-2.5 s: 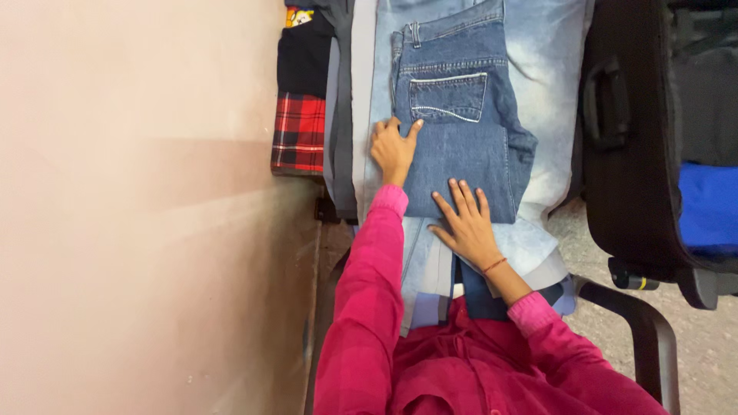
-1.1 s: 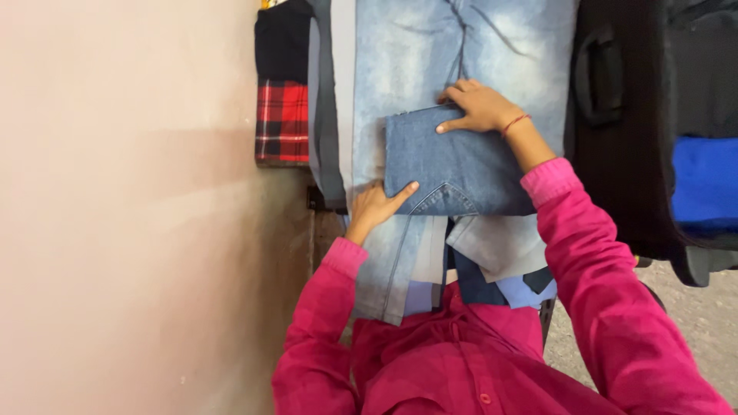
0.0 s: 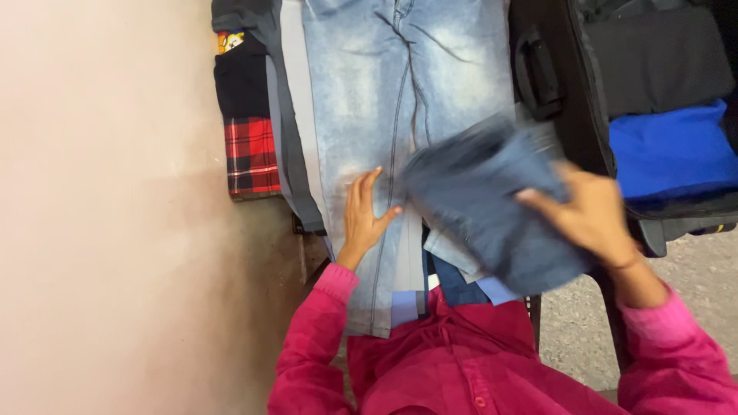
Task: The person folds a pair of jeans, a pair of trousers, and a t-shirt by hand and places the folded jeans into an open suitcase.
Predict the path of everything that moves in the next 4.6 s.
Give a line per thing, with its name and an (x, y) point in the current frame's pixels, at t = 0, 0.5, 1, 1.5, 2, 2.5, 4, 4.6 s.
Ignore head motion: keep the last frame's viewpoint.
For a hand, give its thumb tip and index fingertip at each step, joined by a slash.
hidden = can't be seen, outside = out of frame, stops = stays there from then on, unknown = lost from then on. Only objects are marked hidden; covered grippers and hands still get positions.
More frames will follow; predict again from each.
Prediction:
dark blue jeans: (502, 205) (701, 104) (687, 142) (666, 146) (650, 147) stops
light blue faded jeans: (398, 110) (398, 110) (398, 110) (398, 110) (398, 110) (401, 132) (398, 145) (398, 141)
left hand: (403, 208)/(377, 169) (403, 216)/(383, 174) (403, 216)/(385, 174) (402, 216)/(383, 174) (380, 185)/(349, 159) (341, 167)/(331, 167) (414, 131)/(400, 102) (414, 131)/(404, 119)
right hand: (523, 194)/(542, 171) (733, 161)/outside (687, 152)/(703, 157) (660, 144)/(674, 144) (548, 110)/(559, 98) (424, 124)/(430, 112) (412, 86)/(418, 77) (418, 106)/(417, 104)

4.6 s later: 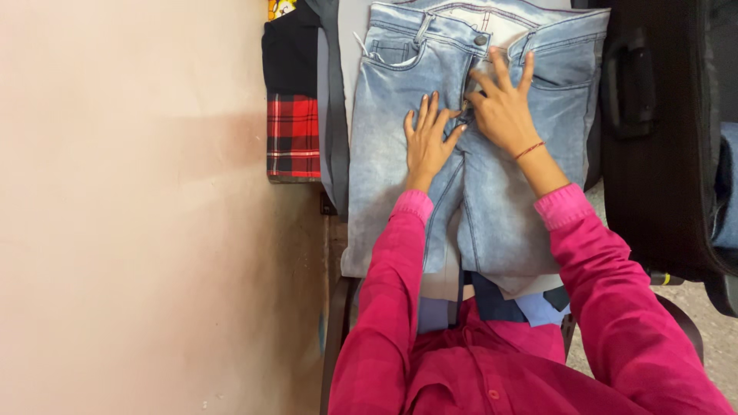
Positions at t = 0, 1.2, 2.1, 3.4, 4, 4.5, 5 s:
right hand: (475, 102)/(474, 99) (473, 102)/(474, 91) (472, 90)/(478, 70) (468, 54)/(473, 39) (472, 54)/(479, 45) (469, 57)/(475, 41) (469, 52)/(473, 40)

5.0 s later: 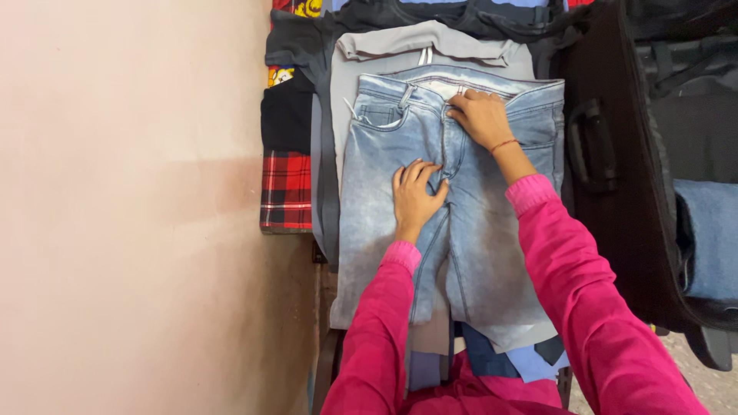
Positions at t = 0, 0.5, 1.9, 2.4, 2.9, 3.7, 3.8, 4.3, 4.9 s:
left hand: (445, 179)/(437, 166) (445, 180)/(438, 166) (455, 183)/(452, 156) (439, 174)/(429, 166) (435, 173)/(423, 160) (437, 174)/(425, 161) (437, 173)/(426, 161) (437, 173)/(429, 156) (444, 174)/(423, 147)
right hand: (449, 114)/(452, 104) (450, 114)/(452, 101) (454, 124)/(455, 113) (443, 160)/(437, 144) (444, 178)/(431, 154) (452, 164)/(438, 152) (453, 166)/(440, 154) (450, 166)/(442, 155) (460, 174)/(462, 161)

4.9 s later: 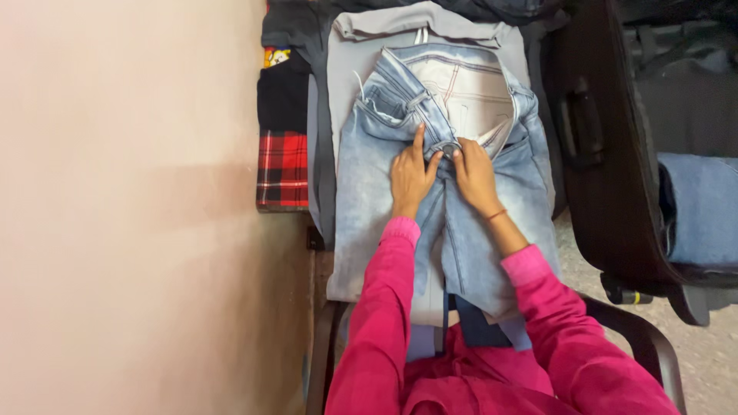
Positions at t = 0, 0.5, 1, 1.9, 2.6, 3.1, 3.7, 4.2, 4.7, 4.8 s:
light blue faded jeans: (444, 184) (444, 175) (442, 168) (441, 169) (458, 174) (412, 184) (412, 194) (408, 209) stops
left hand: (441, 153)/(420, 125) (433, 200)/(423, 169) (396, 204)/(378, 169) (382, 188)/(359, 161) (368, 182)/(365, 162) (359, 174)/(360, 169) (364, 175)/(356, 172) (365, 176)/(355, 171) (363, 177)/(354, 150) (357, 178)/(358, 151)
right hand: (456, 152)/(458, 139) (451, 152)/(449, 136) (503, 82)/(525, 41) (510, 175)/(536, 149) (536, 155)/(579, 124) (415, 170)/(404, 127) (502, 214)/(516, 201) (393, 386)/(404, 378) (425, 123)/(451, 105) (428, 119)/(446, 113)

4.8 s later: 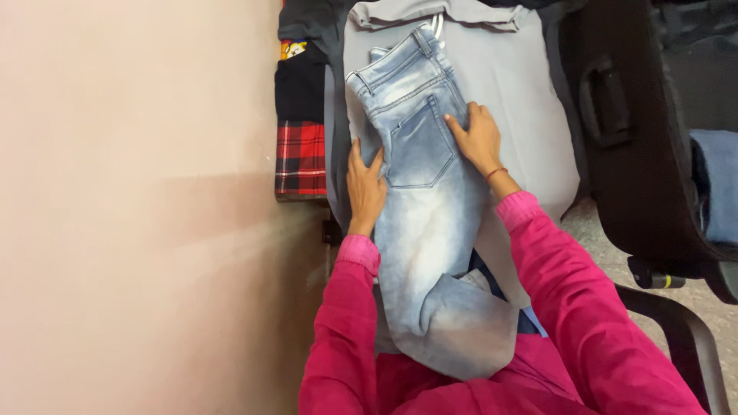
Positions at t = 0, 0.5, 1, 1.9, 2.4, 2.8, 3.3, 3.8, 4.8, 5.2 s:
light blue faded jeans: (428, 202) (433, 198) (434, 197) (436, 211) (490, 204) (496, 228) (565, 225) (472, 119) (443, 78) (443, 91)
left hand: (380, 174)/(382, 147) (389, 142)/(371, 132) (385, 142)/(374, 135) (398, 156)/(375, 142) (472, 212)/(500, 196) (512, 265)/(530, 262) (458, 276)/(437, 261) (439, 145)/(430, 168) (442, 190)/(441, 190) (446, 191)/(432, 192)
right hand: (451, 116)/(468, 111) (506, 117)/(502, 115) (476, 73)/(490, 78) (463, 143)/(501, 114) (458, 229)/(471, 214) (475, 244)/(481, 230) (526, 182)/(535, 165) (458, 0)/outside (478, 205)/(490, 184) (479, 231)/(479, 208)

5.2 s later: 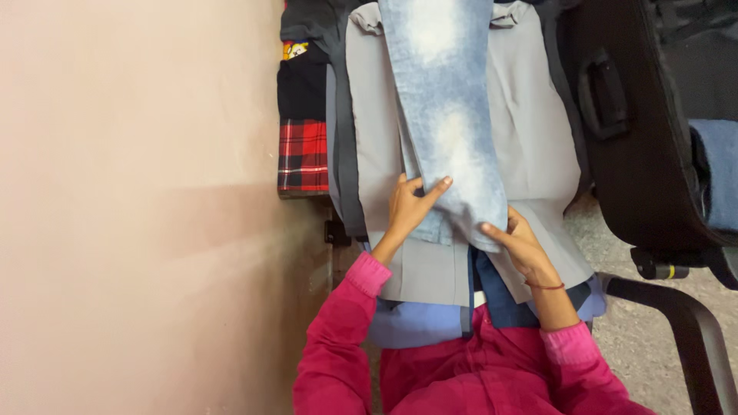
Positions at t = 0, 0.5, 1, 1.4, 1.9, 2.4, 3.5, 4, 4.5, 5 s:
light blue faded jeans: (444, 86) (452, 92) (451, 97) (462, 113) (463, 116) (461, 117) stops
left hand: (448, 185)/(435, 187) (451, 225)/(425, 245) (477, 254)/(465, 242) (466, 254)/(462, 268) (436, 242)/(485, 235) (447, 276)/(496, 258) (438, 210)/(426, 198) (442, 257)/(456, 199) (428, 203)/(462, 194) (429, 196)/(450, 181)
right hand: (483, 226)/(483, 203) (477, 241)/(477, 229) (499, 216)/(482, 212) (510, 237)/(508, 224) (508, 255)/(519, 223) (518, 246)/(563, 205) (479, 178)/(500, 160) (478, 180)/(502, 164) (481, 181)/(502, 165) (521, 176)/(508, 168)

